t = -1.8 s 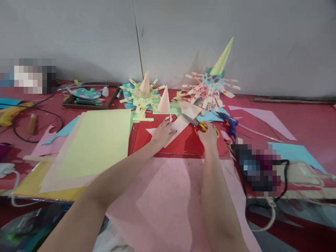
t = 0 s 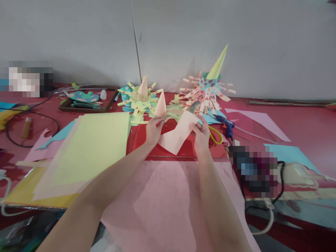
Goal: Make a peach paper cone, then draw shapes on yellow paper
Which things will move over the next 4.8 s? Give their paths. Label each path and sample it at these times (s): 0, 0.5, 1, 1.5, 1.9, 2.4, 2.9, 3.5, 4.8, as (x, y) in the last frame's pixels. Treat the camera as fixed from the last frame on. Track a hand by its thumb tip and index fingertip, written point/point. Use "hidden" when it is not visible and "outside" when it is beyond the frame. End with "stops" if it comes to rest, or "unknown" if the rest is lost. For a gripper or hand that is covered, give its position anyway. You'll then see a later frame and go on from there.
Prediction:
large peach paper offcut: (178, 133) (184, 132) (183, 150) (174, 138) (174, 138) (173, 134) (170, 135) (165, 139) (164, 144)
left hand: (163, 121)/(166, 120) (177, 130)/(178, 131) (175, 130)/(179, 128) (167, 122)/(166, 117) (168, 121)/(166, 119) (164, 117)/(164, 123) (165, 120)/(164, 120) (160, 131)/(159, 124) (161, 131)/(165, 130)
right hand: (192, 124)/(198, 115) (188, 130)/(195, 112) (187, 131)/(185, 119) (184, 127)/(181, 123) (179, 132)/(179, 133) (179, 131)/(182, 135) (177, 131)/(179, 135) (173, 134)/(174, 139) (165, 140)/(161, 127)

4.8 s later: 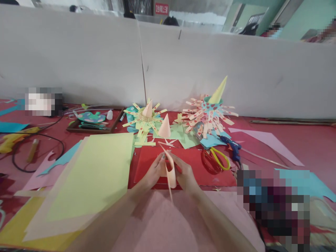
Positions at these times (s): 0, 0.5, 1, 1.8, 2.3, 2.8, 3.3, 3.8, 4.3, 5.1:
large peach paper offcut: (170, 170) (162, 163) (157, 163) (160, 162) (158, 165) (158, 165) (159, 166) (159, 166) (155, 163) (154, 163)
peach paper cone: (165, 127) (165, 127) (165, 127) (165, 127) (172, 116) (168, 110) stops
green paper scrap with cutouts: (176, 132) (176, 132) (176, 132) (176, 132) (176, 132) (176, 132) (176, 132) (168, 137) (179, 125) (162, 137)
left hand: (167, 157)/(171, 154) (155, 152)/(156, 150) (167, 157)/(170, 152) (164, 158)/(164, 158) (169, 159)/(165, 165) (169, 159)/(165, 164) (169, 160)/(166, 165) (169, 159)/(165, 165) (161, 153)/(162, 156) (160, 149)/(157, 148)
right hand: (171, 165)/(167, 152) (165, 174)/(172, 150) (163, 169)/(157, 161) (172, 133)/(177, 125) (172, 117)/(174, 117) (169, 114)/(174, 111) (166, 136)/(167, 128) (170, 137)/(172, 136) (180, 120)/(185, 125) (168, 139)/(172, 144)

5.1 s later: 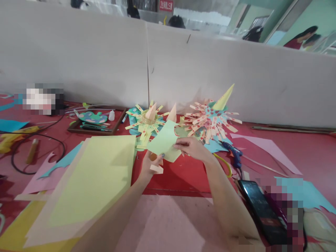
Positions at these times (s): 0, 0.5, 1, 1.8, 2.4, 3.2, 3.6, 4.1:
large peach paper offcut: (157, 168) (161, 173) (162, 173) (153, 170) (157, 173) hidden hidden hidden
green paper scrap with cutouts: (166, 142) (178, 155) (184, 151) (176, 149) (162, 161) (165, 187) stops
left hand: (164, 154)/(160, 152) (166, 156)/(164, 163) (167, 159)/(167, 156) (162, 154)/(167, 151) (154, 151)/(161, 151) (166, 170)/(165, 169) stops
right hand: (174, 146)/(177, 151) (200, 122)/(191, 123) (189, 132)/(188, 132) unknown

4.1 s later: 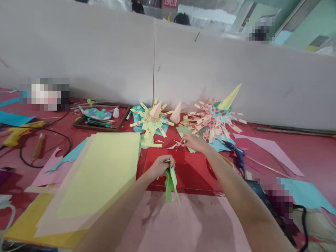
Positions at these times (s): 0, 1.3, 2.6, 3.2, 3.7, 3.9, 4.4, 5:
green paper scrap with cutouts: (171, 182) (162, 159) (164, 161) (177, 167) (179, 163) (172, 163) (177, 160) (169, 169)
thin peach paper trimmings: (176, 145) (162, 151) hidden hidden hidden hidden hidden hidden
left hand: (169, 168)/(171, 166) (160, 151)/(160, 148) (168, 155)/(165, 144) (172, 161)/(172, 152) (172, 158)/(171, 151) (169, 158)/(170, 150) (163, 150)/(164, 153) (163, 151)/(159, 158)
right hand: (183, 144)/(182, 144) (163, 153)/(161, 154) (165, 152)/(160, 147) (159, 142)/(159, 141) (169, 142)/(167, 143) (170, 157)/(169, 158) (163, 166)/(157, 167) (186, 152)/(182, 151)

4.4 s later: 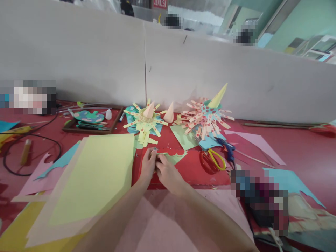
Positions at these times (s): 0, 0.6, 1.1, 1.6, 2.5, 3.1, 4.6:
green paper scrap with cutouts: (171, 158) (164, 168) (165, 170) (164, 170) (164, 172) (160, 172) (171, 167)
light green paper piece: (185, 137) (185, 137) (183, 134) (197, 128) (186, 136) stops
left hand: (157, 150)/(158, 153) (157, 150)/(154, 158) (158, 151)/(154, 159) (158, 151)/(155, 158) (158, 150)/(156, 158) (154, 148)/(156, 152) (167, 163)/(172, 149)
right hand: (158, 166)/(153, 167) (180, 151)/(176, 150) (187, 145)/(186, 140) (203, 138)/(199, 137) (179, 145)/(173, 147) (157, 168)/(152, 165) (174, 151)/(171, 156)

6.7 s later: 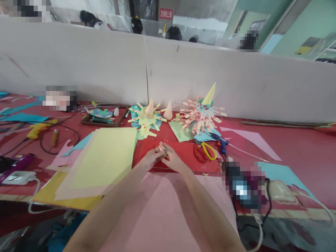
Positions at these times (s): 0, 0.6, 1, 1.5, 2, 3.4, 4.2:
large peach paper offcut: (161, 148) (162, 145) (166, 148) (169, 150) (169, 151) (225, 180) (225, 180)
large yellow paper sheet: (107, 155) (107, 155) (107, 155) (107, 155) (107, 155) (103, 159) (96, 161)
left hand: (166, 150)/(166, 152) (163, 147)/(164, 148) (164, 150)/(166, 149) (164, 152)/(169, 147) (166, 153)/(170, 151) (126, 149)/(125, 139) (124, 157)/(123, 151)
right hand: (162, 159)/(159, 144) (180, 143)/(175, 137) (165, 150)/(164, 150) (164, 154)/(168, 159) (166, 155)/(167, 159) (177, 143)/(171, 144) (131, 152)/(128, 149)

